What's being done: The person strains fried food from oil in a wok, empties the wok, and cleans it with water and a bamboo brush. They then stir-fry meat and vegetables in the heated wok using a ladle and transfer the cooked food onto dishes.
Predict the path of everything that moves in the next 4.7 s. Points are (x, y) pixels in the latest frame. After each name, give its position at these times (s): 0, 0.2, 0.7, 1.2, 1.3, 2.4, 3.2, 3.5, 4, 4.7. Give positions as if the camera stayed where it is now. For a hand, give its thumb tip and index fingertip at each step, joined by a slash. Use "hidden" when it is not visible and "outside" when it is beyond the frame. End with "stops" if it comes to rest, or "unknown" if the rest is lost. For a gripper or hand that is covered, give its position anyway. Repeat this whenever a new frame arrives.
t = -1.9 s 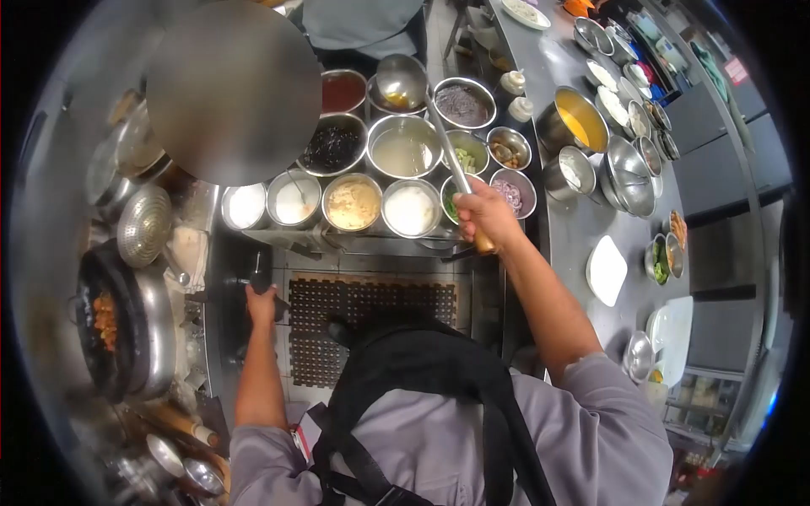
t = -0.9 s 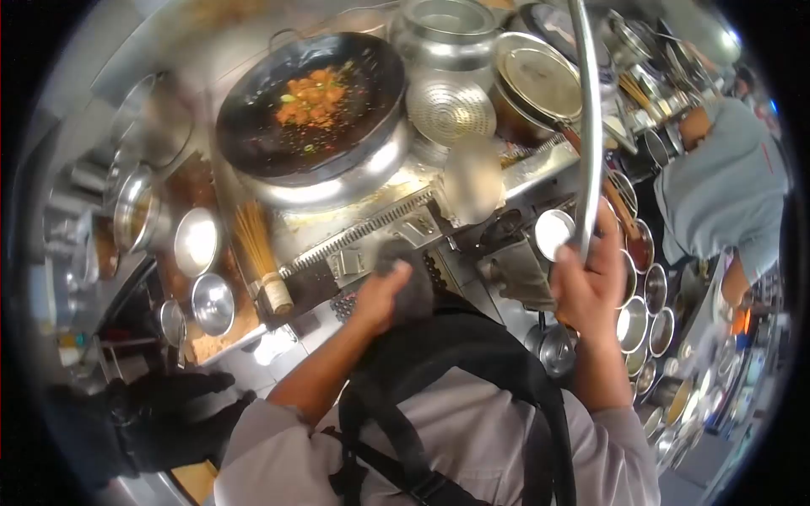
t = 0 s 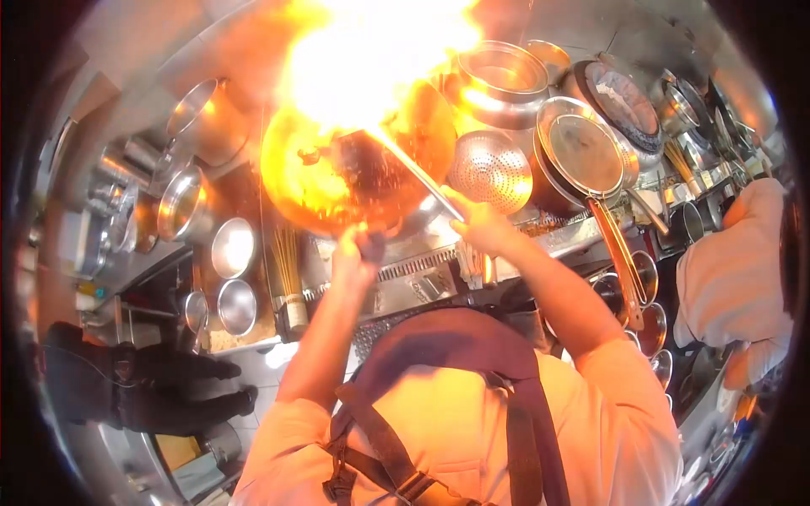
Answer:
long steel ladle with wooden handle: (402, 154) (398, 183) (389, 202) (389, 213) (388, 207) (412, 197) (382, 153) (387, 209) (392, 203) (381, 164)
dark gray cloth: (371, 244) (350, 260) (336, 252) (343, 244) (347, 231) (345, 224) (352, 272) (344, 234) (345, 232) (353, 276)
left hand: (359, 229)/(364, 226) (346, 242)/(350, 239) (327, 235)/(335, 232) (335, 230)/(341, 226) (338, 210)/(343, 210) (338, 208)/(343, 206) (345, 249)/(345, 248) (336, 219)/(339, 220) (336, 216)/(339, 217) (345, 253)/(348, 249)
right hand: (464, 234)/(454, 197) (487, 271)/(475, 231) (483, 287)/(471, 245) (482, 297)/(469, 256) (477, 291)/(465, 251) (494, 295)/(489, 261) (447, 248)/(442, 213) (481, 296)/(469, 257) (485, 290)/(476, 253) (446, 259)/(442, 219)

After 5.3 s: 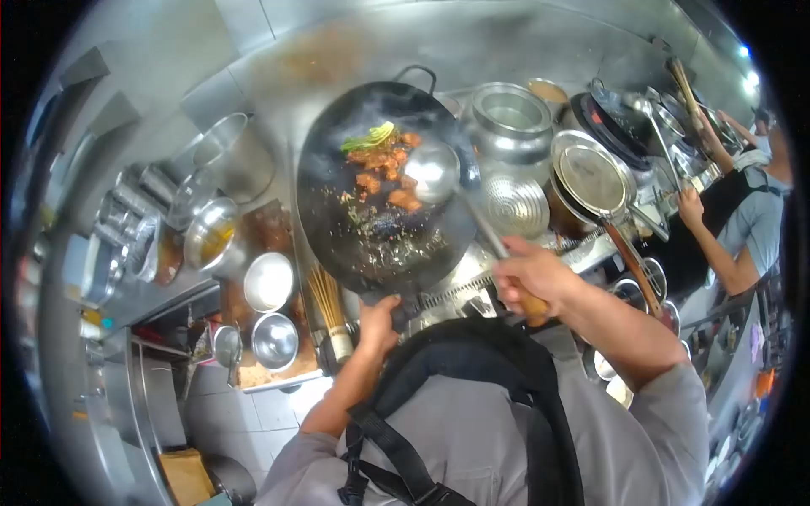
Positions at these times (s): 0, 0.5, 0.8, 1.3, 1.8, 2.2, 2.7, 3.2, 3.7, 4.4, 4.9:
black wok: (386, 187) (411, 205) (392, 200) (397, 219) (425, 212) (425, 215) (439, 274) outside (581, 491) (580, 490) outside
long steel ladle with wooden handle: (466, 206) (465, 204) (476, 225) (421, 250) (448, 247) (448, 247) (489, 378) outside outside outside outside
dark gray cloth: (399, 309) (394, 276) (389, 273) (371, 323) (401, 325) (402, 331) (383, 379) (468, 505) (507, 475) (507, 466) (579, 494)
left hand: (397, 297)/(386, 281) (387, 258)/(391, 259) (384, 256)/(382, 252) (366, 300)/(367, 302) (396, 302)/(398, 302) (400, 307)/(403, 307) (388, 360)/(390, 357) (488, 503)/(493, 499) (524, 474)/(519, 474) (526, 464)/(522, 462) (590, 494)/(586, 497)
right hand: (498, 264)/(496, 251) (523, 235)/(519, 245) (516, 249)/(523, 261) (467, 263)/(467, 286) (516, 329)/(518, 326) (514, 329)/(511, 330) (496, 456)/(495, 441) outside outside outside outside

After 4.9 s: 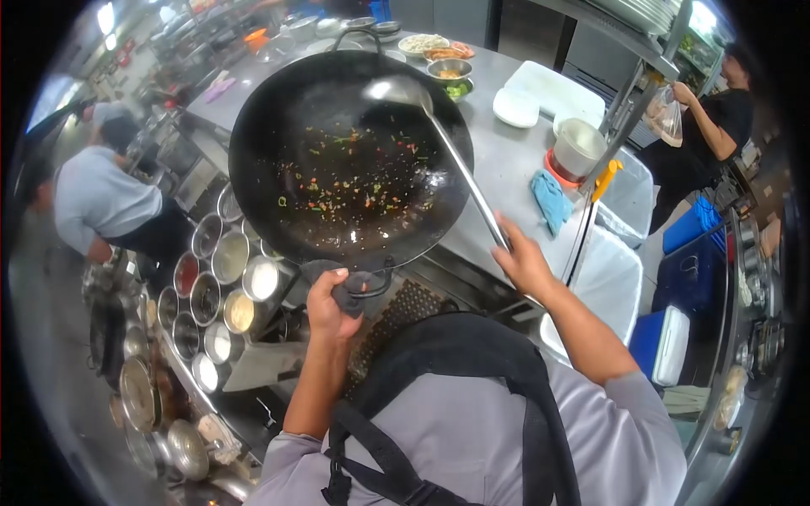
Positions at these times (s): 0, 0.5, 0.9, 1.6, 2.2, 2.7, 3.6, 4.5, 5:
black wok: (351, 158) (373, 91) (374, 76) (371, 64) (342, 60) (319, 110) outside outside outside
long steel ladle with wooden handle: (440, 133) (435, 90) (430, 113) (419, 119) (430, 126) (404, 110) (163, 448) (132, 445) (128, 449)
dark gray cloth: (344, 287) (360, 165) (345, 139) (330, 123) (305, 114) (293, 180) outside outside outside
left hand: (339, 271)/(344, 273) (362, 151)/(362, 150) (350, 128)/(352, 126) (332, 112)/(334, 109) (308, 103)/(309, 98) (284, 163)/(293, 162) outside outside outside
right hand: (496, 258)/(497, 220) (506, 182)/(497, 148) (491, 203)/(486, 167) (448, 203)/(452, 177) (496, 219)/(487, 184) (455, 208)/(455, 203) (225, 451)/(216, 445) (141, 444)/(136, 442) (122, 449)/(122, 447)

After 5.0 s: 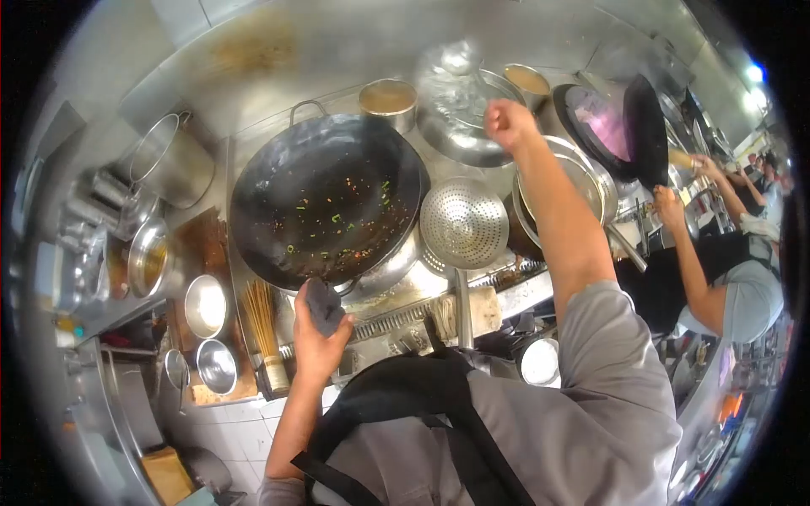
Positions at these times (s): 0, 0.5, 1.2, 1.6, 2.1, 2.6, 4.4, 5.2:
black wok: (329, 201) (329, 201) (329, 201) (329, 201) (329, 201) (325, 212) (329, 210) (314, 235)
long steel ladle with wooden handle: (473, 78) (508, 130) (458, 213) (484, 277) (471, 269) (486, 284) (504, 126) (486, 150)
dark gray cloth: (324, 306) (310, 328) (259, 399) (282, 400) (311, 357) (311, 304) (306, 350) (312, 314)
left hand: (349, 320)/(310, 284) (330, 331)/(299, 310) (256, 390)/(256, 379) (272, 384)/(281, 379) (285, 331)/(307, 325) (301, 287)/(305, 285) (281, 330)/(298, 327) (299, 296)/(305, 292)
right hand: (493, 103)/(496, 104) (543, 144)/(547, 148) (487, 377)/(492, 343) (485, 373)/(493, 357) (460, 357)/(463, 354) (489, 386)/(496, 370) (523, 146)/(525, 149) (469, 337)/(480, 305)

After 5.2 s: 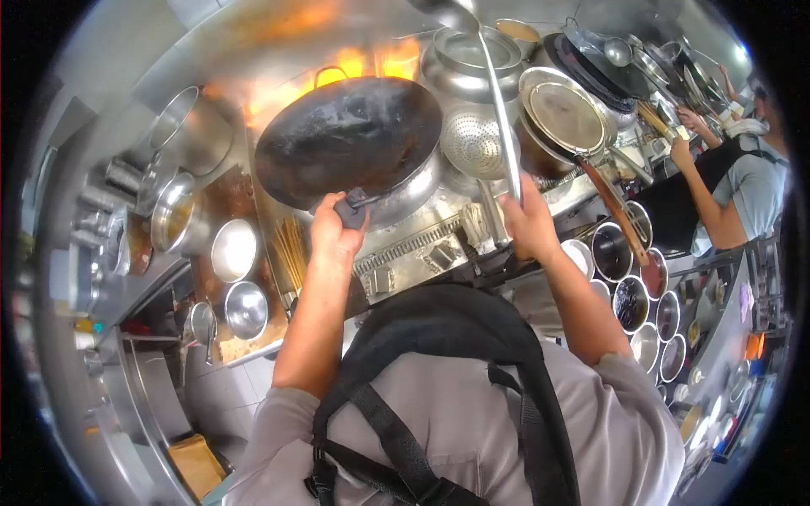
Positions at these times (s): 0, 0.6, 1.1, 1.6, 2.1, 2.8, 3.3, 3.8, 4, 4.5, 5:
black wok: (348, 143) (318, 148) (394, 122) (359, 130) (368, 121) (347, 134) stops
long steel ladle with wooden handle: (489, 66) (458, 138) (463, 139) (474, 221) (458, 134) (500, 46) (481, 22) (490, 60) (474, 60) (417, 136) (491, 39)
dark gray cloth: (351, 209) (299, 241) (326, 245) (322, 243) (318, 242) (356, 201) (241, 303) (246, 311) stops
left hand: (338, 193)/(343, 191) (303, 220)/(294, 209) (334, 243)/(294, 211) (351, 212)/(306, 197) (333, 240)/(293, 225) (343, 192)/(342, 191) (248, 301)/(224, 303) (423, 326)/(439, 295) (519, 480)/(528, 445) outside (362, 397)/(370, 387)
right hand: (503, 200)/(507, 173) (501, 271)/(505, 244) (478, 260)/(487, 233) (537, 315)/(536, 291) (482, 247)/(492, 214) (508, 81)/(510, 74) (486, 52)/(488, 52) (519, 53)/(521, 59) (512, 64)/(503, 66) (451, 216)/(450, 194) (506, 91)/(510, 80)

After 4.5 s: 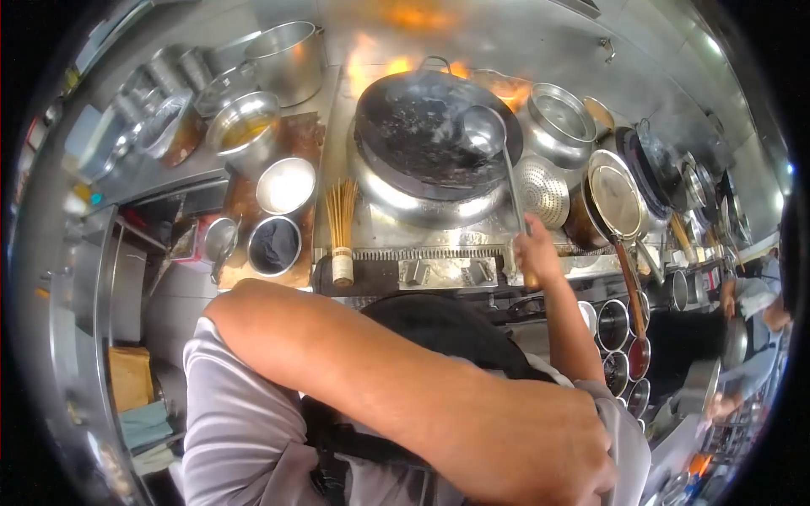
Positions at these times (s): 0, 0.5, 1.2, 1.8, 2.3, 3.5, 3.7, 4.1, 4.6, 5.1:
long steel ladle with wooden handle: (508, 162) (592, 113) (590, 131) (534, 170) (584, 134) (558, 254) (558, 316) (554, 332) hidden hidden
bamboo wok brush: (342, 231) (342, 231) (342, 221) (353, 250) (339, 226) hidden hidden hidden hidden hidden
left hand: outside/(551, 488) (461, 335)/(474, 326) (394, 253)/(389, 231) (358, 291)/(352, 261) (404, 245)/(395, 226) (474, 195)/(471, 190) (473, 263)/(482, 246) (455, 423)/(459, 415) outside outside
right hand: (519, 235)/(522, 219) (590, 160)/(594, 153) (611, 137)/(606, 134) (557, 221)/(554, 209) (592, 136)/(592, 138) (538, 329)/(549, 307) (532, 388)/(549, 375) outside outside outside

